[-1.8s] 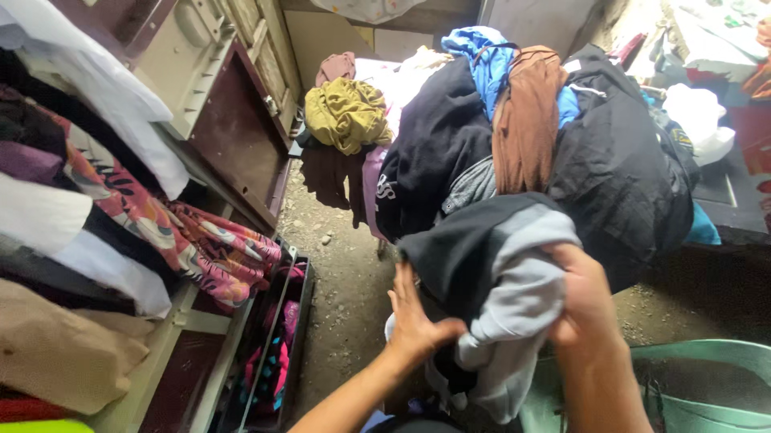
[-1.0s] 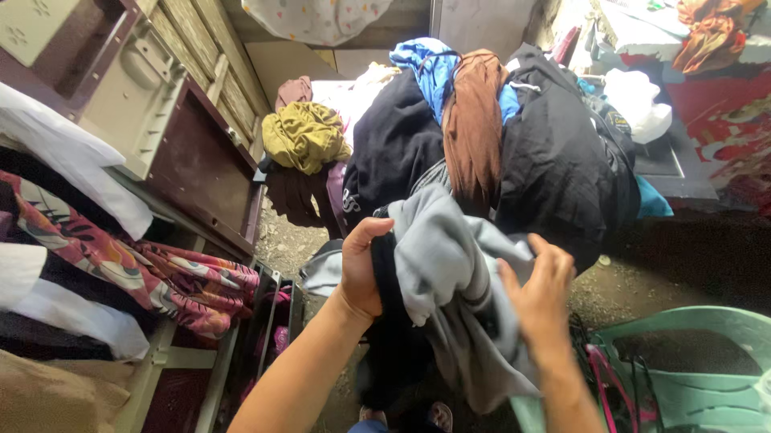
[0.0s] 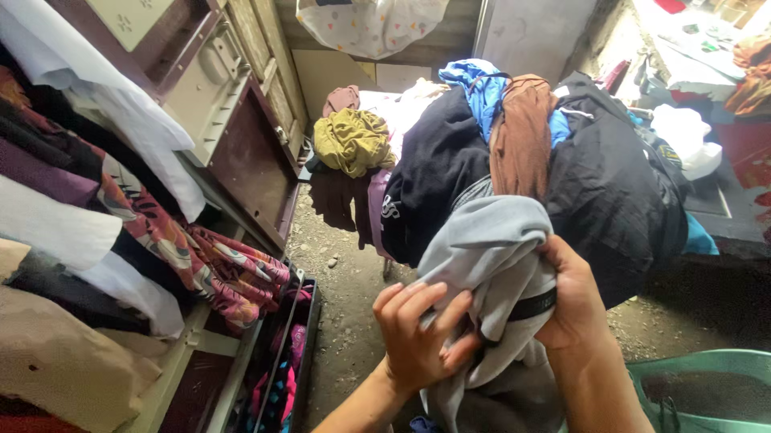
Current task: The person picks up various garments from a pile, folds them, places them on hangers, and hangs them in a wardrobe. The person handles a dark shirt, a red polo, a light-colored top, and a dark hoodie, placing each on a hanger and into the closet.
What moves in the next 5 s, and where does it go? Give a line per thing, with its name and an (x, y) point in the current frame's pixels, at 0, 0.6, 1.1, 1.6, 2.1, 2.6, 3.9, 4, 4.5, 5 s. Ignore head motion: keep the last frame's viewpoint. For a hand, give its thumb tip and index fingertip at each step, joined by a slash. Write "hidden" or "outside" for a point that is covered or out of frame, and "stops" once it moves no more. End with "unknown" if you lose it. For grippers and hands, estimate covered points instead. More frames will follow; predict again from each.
black hoodie with grey lining: (494, 301) (467, 273) (490, 198) (510, 263) (413, 250) (350, 279) (439, 324) (432, 326) (404, 341) (362, 328)
left hand: (472, 334)/(461, 301) (438, 153)/(449, 167) (407, 293)/(383, 257) (343, 234)/(343, 216) (387, 227)/(388, 208) (304, 252)/(294, 228) (443, 302)/(453, 292) (429, 289)/(441, 285) (359, 289)/(368, 285) (307, 306)/(349, 297)
right hand: (540, 239)/(510, 239) (550, 242)/(577, 208) (495, 201)/(507, 186) (608, 247)/(603, 237) (446, 285)/(474, 237) (389, 287)/(390, 261) (402, 221)/(403, 229) (436, 234)/(425, 229) (430, 274)/(413, 279) (358, 276)/(358, 261)

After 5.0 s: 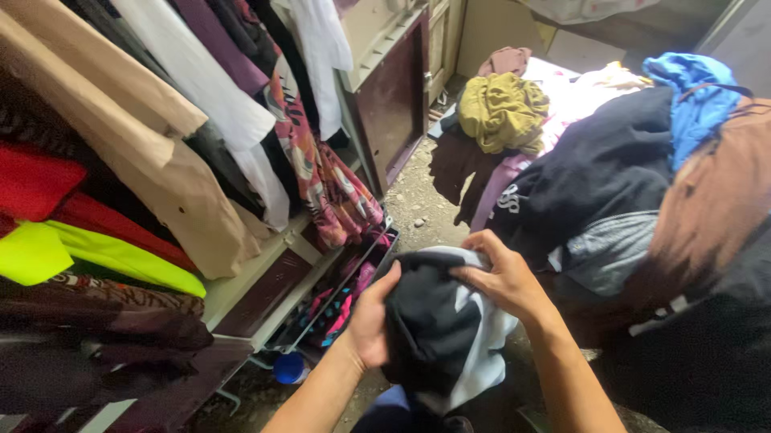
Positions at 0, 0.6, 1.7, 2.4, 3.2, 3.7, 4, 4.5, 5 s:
black hoodie with grey lining: (443, 322) (404, 287) (461, 266) (480, 232) (483, 230) (469, 229) (467, 239) stops
left hand: (400, 276)/(442, 285) (380, 241)/(408, 247) (445, 228)/(467, 227) (451, 214)/(474, 210) (464, 235)/(477, 232) (460, 243)/(465, 217) (477, 250)/(477, 220) (464, 254)/(474, 241) (421, 220)/(429, 233)
right hand: (461, 268)/(466, 251) (416, 333)/(432, 291) (470, 258)/(464, 255) (530, 234)/(515, 218) (519, 220)/(511, 207) (498, 233)/(487, 223) (497, 239)/(480, 225) (498, 240)/(486, 219) (500, 233)/(507, 225)

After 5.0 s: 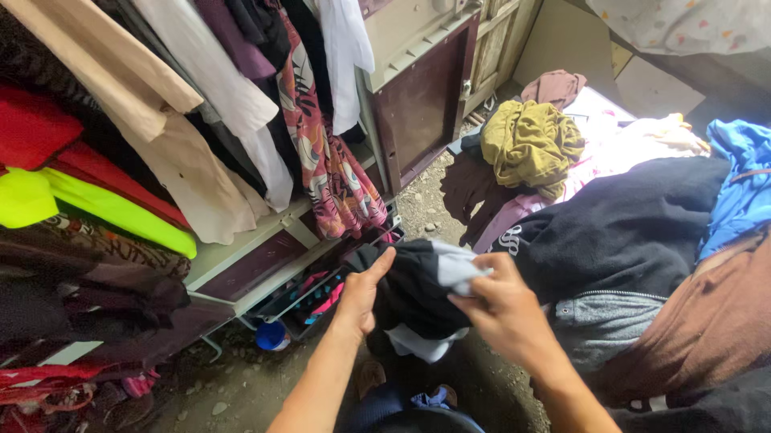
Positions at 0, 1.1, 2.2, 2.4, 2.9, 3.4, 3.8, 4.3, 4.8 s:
black hoodie with grey lining: (424, 291) (436, 274) (447, 299) (449, 295) (457, 284) (454, 286) (450, 294) (424, 284) (420, 294)
left hand: (389, 254)/(399, 266) (415, 253)/(420, 260) (429, 278)/(451, 273) (424, 269)/(441, 265) (417, 260)/(432, 260) (426, 270)/(435, 264) (424, 268)/(435, 270) (386, 246)/(396, 244) (310, 238)/(307, 235)
right hand: (454, 298)/(464, 291) (488, 289)/(494, 286) (489, 249)/(477, 253) (532, 264)/(537, 260) (543, 276)/(560, 278) (502, 290)/(536, 281) (498, 328)/(490, 319) (497, 298)/(520, 263) (535, 221)/(528, 223)

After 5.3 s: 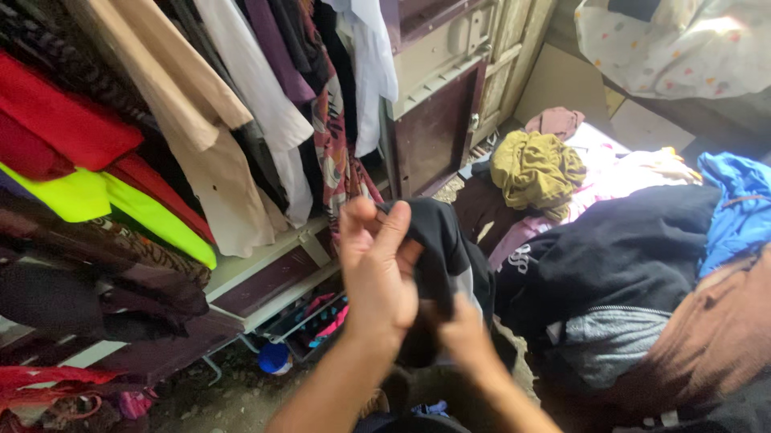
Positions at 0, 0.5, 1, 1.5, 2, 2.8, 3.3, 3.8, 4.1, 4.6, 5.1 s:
black hoodie with grey lining: (440, 277) (525, 313) (437, 319) (430, 301) (461, 301) outside outside outside outside outside outside
left hand: (397, 210)/(380, 208) (413, 248)/(412, 222) (417, 228)/(423, 226) (300, 237)/(312, 216) (332, 273)/(347, 262) outside outside outside outside outside (654, 393)/(647, 362)
right hand: (425, 311)/(422, 287) (587, 236)/(541, 231) (487, 322)/(470, 296) (580, 259)/(575, 241) (597, 295)/(597, 279) outside outside outside outside outside (534, 429)/outside

